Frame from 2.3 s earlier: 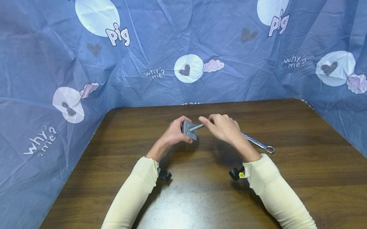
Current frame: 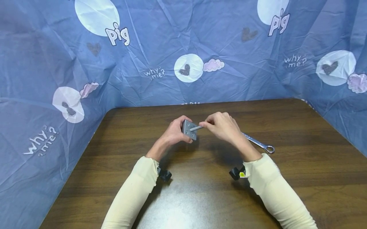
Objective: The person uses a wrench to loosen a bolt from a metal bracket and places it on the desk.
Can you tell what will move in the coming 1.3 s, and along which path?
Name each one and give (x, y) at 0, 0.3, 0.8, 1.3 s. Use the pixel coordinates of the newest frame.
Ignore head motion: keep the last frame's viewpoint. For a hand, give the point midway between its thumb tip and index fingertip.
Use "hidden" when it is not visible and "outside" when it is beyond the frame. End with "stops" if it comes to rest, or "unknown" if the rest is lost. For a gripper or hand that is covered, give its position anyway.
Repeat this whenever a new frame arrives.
square gray metal bracket: (189, 130) (189, 129) (188, 128) (181, 126)
left hand: (190, 131) (190, 130) (189, 129) (182, 128)
right hand: (199, 125) (200, 125) (202, 123) (207, 122)

